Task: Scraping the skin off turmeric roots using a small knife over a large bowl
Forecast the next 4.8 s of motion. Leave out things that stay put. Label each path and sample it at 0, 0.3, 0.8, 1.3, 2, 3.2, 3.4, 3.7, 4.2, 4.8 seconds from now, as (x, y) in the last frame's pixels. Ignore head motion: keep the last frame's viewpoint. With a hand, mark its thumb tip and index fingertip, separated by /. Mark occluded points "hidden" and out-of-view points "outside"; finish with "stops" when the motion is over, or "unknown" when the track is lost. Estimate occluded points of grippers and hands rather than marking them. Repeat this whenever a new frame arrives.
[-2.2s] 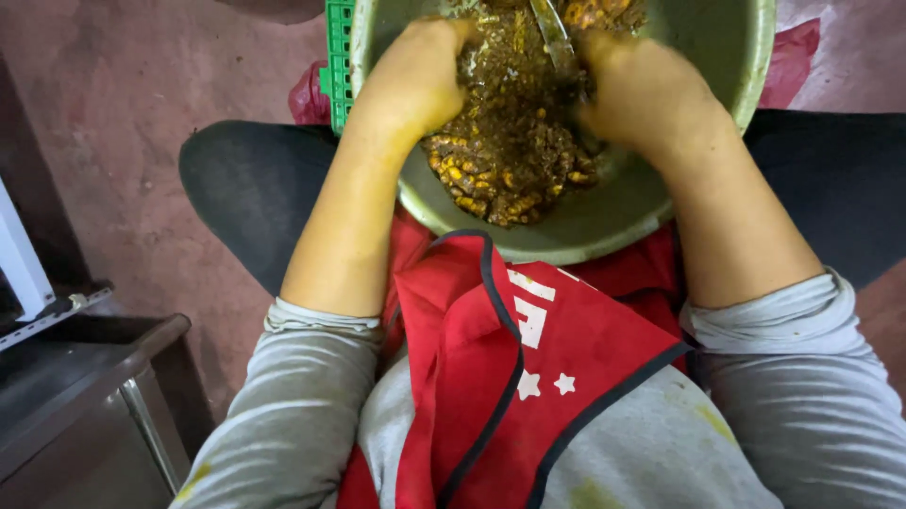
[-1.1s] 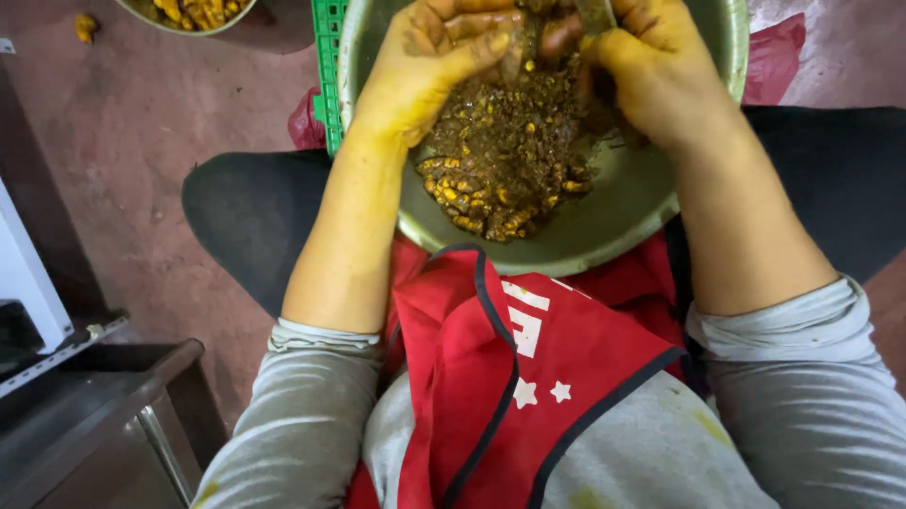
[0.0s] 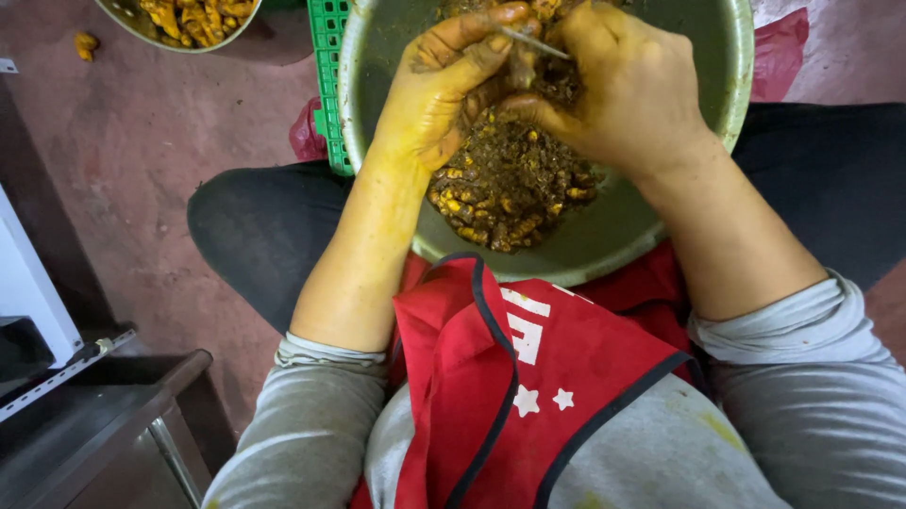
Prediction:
small knife: (552, 51) (546, 57) (557, 14) (538, 53) (534, 54) (541, 55) (540, 46) (540, 39) (520, 66) (513, 44)
turmeric root piece: (522, 57) (524, 51) (520, 48) (526, 48) (523, 47) (522, 46) (521, 51) (526, 54) (498, 26) (505, 36)
left hand: (508, 46)/(521, 20) (498, 46)/(514, 6) (498, 37)/(502, 7) (507, 53)/(513, 10) (506, 49)/(512, 14) (507, 44)/(512, 8) (513, 49)/(518, 12) (511, 49)/(524, 11) (485, 25)/(488, 0) (492, 36)/(500, 13)
right hand: (506, 101)/(567, 50) (520, 82)/(552, 45) (557, 43)/(552, 13) (515, 90)/(578, 61) (507, 91)/(568, 62) (512, 86)/(559, 45) (512, 88)/(563, 58) (507, 91)/(561, 50) (549, 48)/(539, 1) (523, 74)/(531, 10)

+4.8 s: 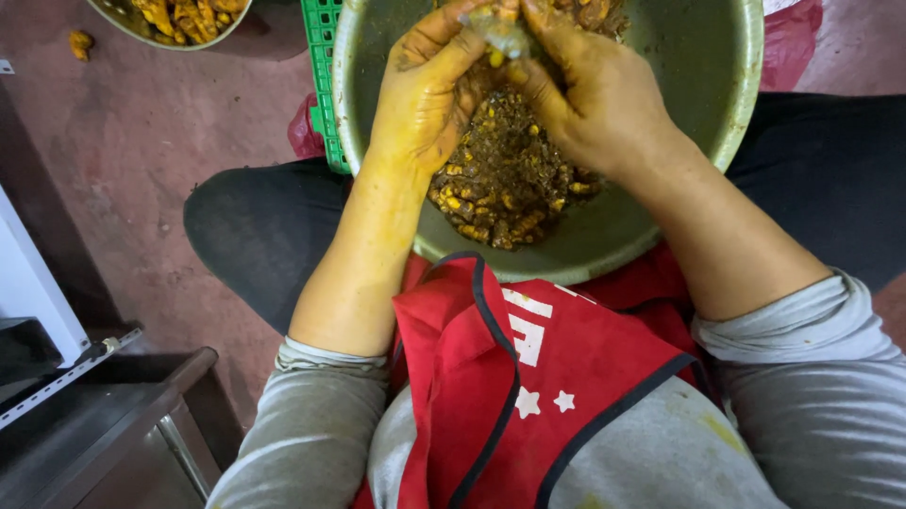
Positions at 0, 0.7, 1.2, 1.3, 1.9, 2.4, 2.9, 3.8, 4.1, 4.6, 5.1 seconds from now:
small knife: (510, 38) (534, 23) (545, 9) (531, 18) (515, 36) (523, 18) (545, 14) (527, 29) (518, 68) (524, 58) (538, 31)
turmeric root piece: (501, 31) (510, 41) (504, 25) (492, 23) (500, 17) (507, 16) (503, 15) (508, 48) (505, 39) (505, 47) (515, 51)
left hand: (488, 31)/(496, 6) (494, 32)/(501, 7) (487, 21)/(492, 3) (480, 21)/outside (484, 33)/outside (511, 31)/outside (488, 21)/outside (497, 32)/(508, 8) (493, 30)/(501, 12) (499, 33)/(504, 13) (504, 35)/(516, 3)
right hand: (521, 70)/(528, 3) (528, 45)/(519, 15) (549, 26)/(533, 17) (532, 50)/(524, 4) (520, 66)/(521, 4) (523, 36)/(507, 12) (549, 32)/(535, 21) (506, 91)/(549, 22) (497, 89)/(552, 64) (498, 89)/(552, 61) (512, 86)/(556, 40)

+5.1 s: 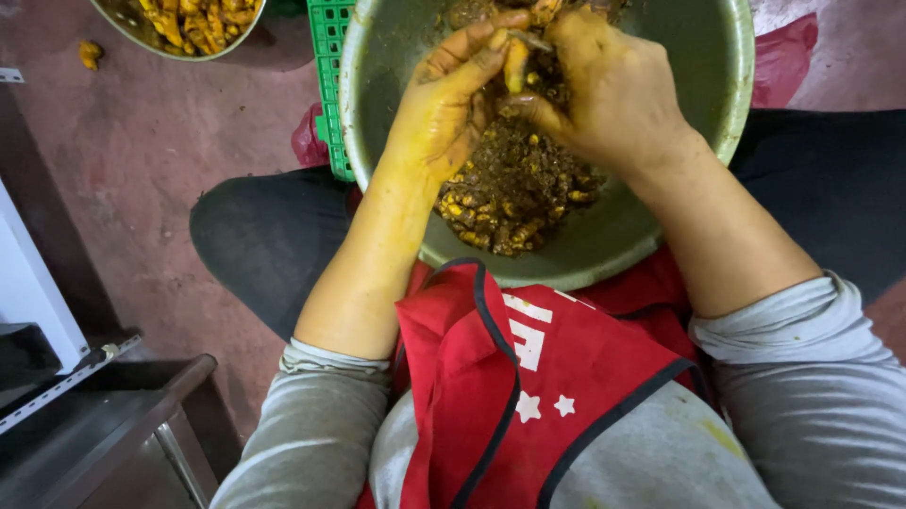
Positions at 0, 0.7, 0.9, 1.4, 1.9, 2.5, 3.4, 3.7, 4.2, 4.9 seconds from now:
small knife: (538, 44) (508, 76) (522, 70) (525, 76) (514, 81) (508, 57) (529, 22) (515, 38) (519, 31) (516, 42)
turmeric root piece: (515, 62) (501, 52) (498, 50) (508, 55) (493, 40) (495, 38) (513, 33) (511, 31) (508, 31) (502, 28)
left hand: (505, 47)/(517, 17) (492, 40)/(501, 14) (486, 42)/(494, 15) (499, 48)/(511, 13) (484, 31)/(493, 6) (482, 38)/(484, 11) (507, 52)/(502, 10) (505, 53)/(499, 10) (507, 55)/(500, 19) (492, 42)/(491, 8)
right hand: (513, 96)/(555, 52) (501, 91)/(536, 78) (495, 105)/(533, 73) (503, 96)/(543, 71) (509, 90)/(534, 79) (514, 72)/(514, 1) (532, 39)/(532, 10) (521, 58)/(520, 1) (527, 56)/(515, 3) (524, 64)/(527, 3)

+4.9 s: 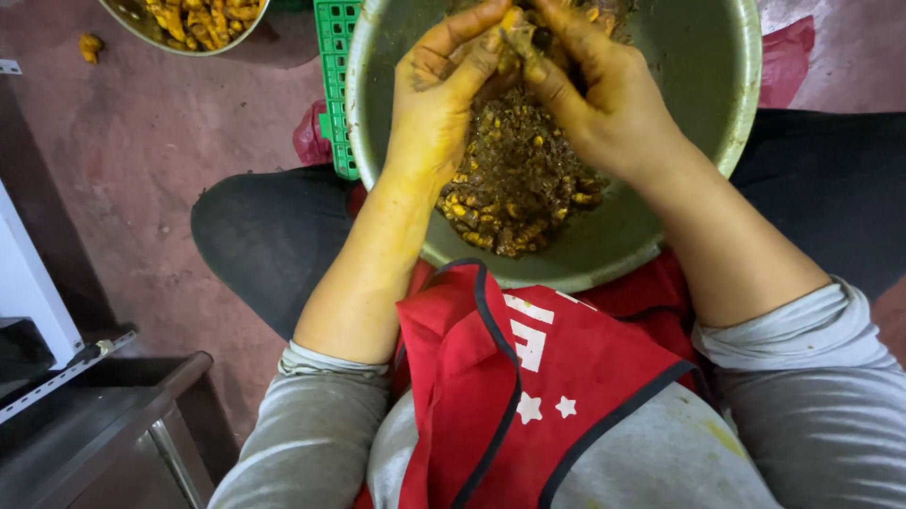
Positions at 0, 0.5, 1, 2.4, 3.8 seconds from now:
small knife: (525, 44) (549, 20) (524, 38) (533, 47) (541, 72)
turmeric root piece: (512, 30) (525, 38) (517, 42) (513, 26) (528, 47)
left hand: (503, 44)/(502, 10) (509, 45)/(511, 13) (504, 49)/(507, 16) (499, 43)/(503, 8) (509, 45)/(530, 19)
right hand: (533, 66)/(537, 5) (544, 46)/(522, 23) (531, 60)/(529, 4) (543, 62)/(532, 17) (523, 87)/(553, 75)

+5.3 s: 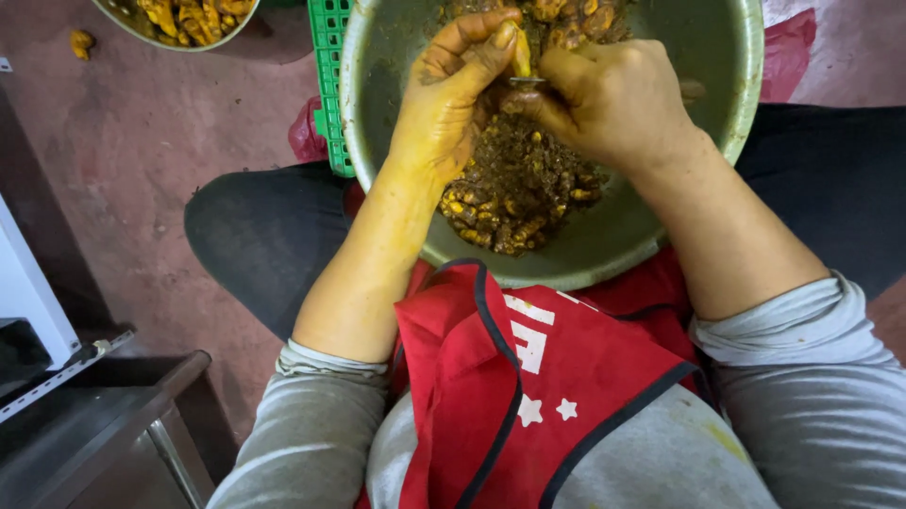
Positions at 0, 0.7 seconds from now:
small knife: (532, 79) (544, 55)
right hand: (518, 94)/(568, 86) (521, 88)/(560, 62)

